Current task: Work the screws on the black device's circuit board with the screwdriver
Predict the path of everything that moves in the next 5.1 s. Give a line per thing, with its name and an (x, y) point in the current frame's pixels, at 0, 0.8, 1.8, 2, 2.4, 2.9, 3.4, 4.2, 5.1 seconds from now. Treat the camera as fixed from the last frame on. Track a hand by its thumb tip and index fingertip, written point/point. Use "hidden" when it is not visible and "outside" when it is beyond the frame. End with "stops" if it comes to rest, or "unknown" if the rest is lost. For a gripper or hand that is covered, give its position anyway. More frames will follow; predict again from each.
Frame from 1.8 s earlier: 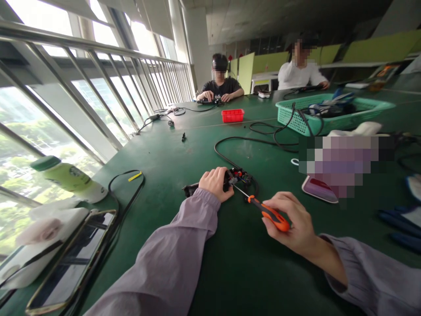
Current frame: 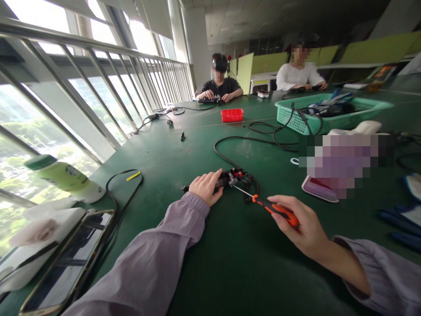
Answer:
right hand: (275, 213)/(270, 202) (277, 214)/(274, 204) (276, 213)/(274, 200) (284, 213)/(271, 195) (279, 217)/(271, 205) (276, 216)/(274, 202) (277, 215)/(278, 200) (274, 212)/(269, 202) (275, 212)/(268, 200)

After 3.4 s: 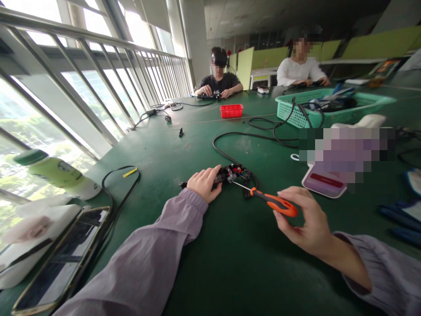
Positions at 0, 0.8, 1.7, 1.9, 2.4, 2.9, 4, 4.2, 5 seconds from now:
orange and black screwdriver: (263, 197) (262, 199) (258, 198) (258, 195) (257, 195) (258, 198) (264, 191) (267, 183) (267, 181)
left hand: (220, 183)/(220, 167) (219, 183)/(218, 167) (218, 181)/(214, 171) stops
right hand: (277, 211)/(278, 195) (274, 208)/(269, 198) (275, 208)/(268, 196) (274, 211)/(272, 195) (271, 209)/(268, 197) (271, 207)/(265, 194) (280, 198)/(276, 190) (280, 191)/(277, 182) (279, 189)/(276, 180)

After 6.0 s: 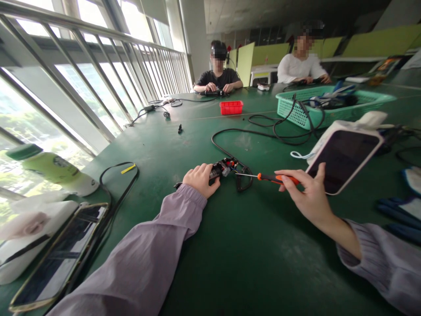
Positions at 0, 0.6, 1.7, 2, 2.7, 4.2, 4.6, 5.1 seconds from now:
right hand: (284, 179)/(276, 174) (283, 184)/(276, 179) (277, 189)/(274, 177) (276, 190)/(271, 181) (277, 187)/(270, 183) (275, 189)/(274, 181) (276, 188)/(271, 181) (278, 188)/(281, 174)

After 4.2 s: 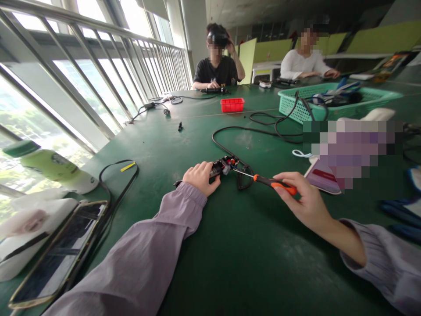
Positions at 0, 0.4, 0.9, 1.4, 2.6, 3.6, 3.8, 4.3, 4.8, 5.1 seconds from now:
right hand: (277, 188)/(276, 180) (277, 186)/(273, 179) (280, 187)/(283, 172) (279, 185)/(271, 180) (277, 188)/(273, 183) (277, 187)/(277, 173) (276, 188)/(275, 176) (281, 186)/(278, 176) (280, 185)/(273, 180) (280, 187)/(281, 175)

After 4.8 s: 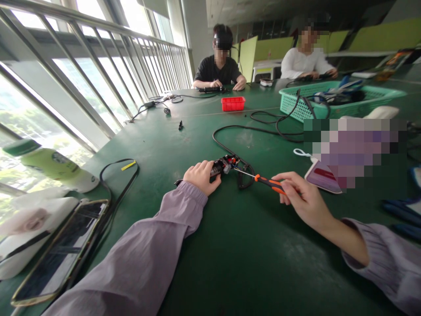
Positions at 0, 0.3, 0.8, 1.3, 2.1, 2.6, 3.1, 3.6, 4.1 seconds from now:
orange and black screwdriver: (266, 181) (266, 177) (265, 182) (265, 181) (266, 180) (264, 184) (261, 194) stops
black corded device with exposed circuit board: (211, 171) (211, 171) (211, 171) (211, 172) (211, 171) (211, 171) (179, 180) (113, 187) (118, 186)
left hand: (218, 175)/(214, 166) (218, 175)/(214, 166) (218, 175)/(214, 166) (218, 175)/(214, 166) (218, 175)/(214, 166) (218, 175)/(214, 166) (188, 182)/(182, 170) (127, 183)/(117, 175) (129, 185)/(125, 172)
right hand: (282, 184)/(275, 180) (282, 187)/(283, 175) (278, 187)/(274, 180) (279, 185)/(271, 181) (277, 185)/(274, 178) (274, 188)/(267, 184) (272, 205)/(262, 197) stops

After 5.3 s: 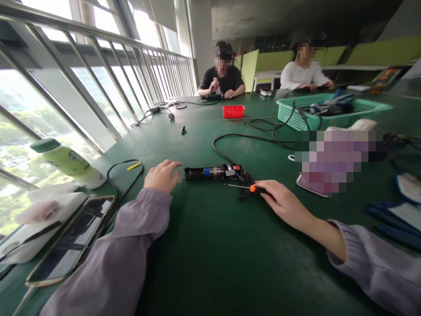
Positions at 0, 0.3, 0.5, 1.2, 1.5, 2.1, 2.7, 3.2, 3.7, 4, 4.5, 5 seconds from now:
orange and black screwdriver: (255, 189) (255, 190) (254, 190) (262, 183) (262, 180) (262, 179) (260, 180) stops
tiny dark screw: hidden (161, 182) (166, 186) (233, 194) (232, 194) (232, 194) hidden hidden hidden hidden hidden hidden
left hand: (179, 173)/(182, 168) (156, 185)/(160, 182) (162, 186)/(165, 188) (229, 196)/(230, 195) (228, 185)/(231, 184) (228, 172)/(232, 172) (230, 193)/(230, 194) (237, 173)/(239, 173) (226, 179)/(228, 172) (212, 177)/(207, 164) (213, 177)/(208, 167) (212, 177)/(208, 168)
right hand: (262, 194)/(254, 189) (262, 194)/(253, 188) (263, 194)/(253, 189) (264, 190)/(258, 181) (265, 189)/(260, 178) (266, 188)/(261, 177) (266, 189)/(261, 178) (266, 189)/(261, 177) (268, 193)/(267, 180) (268, 189)/(269, 183) (268, 191)/(268, 186) (268, 188)/(272, 180)

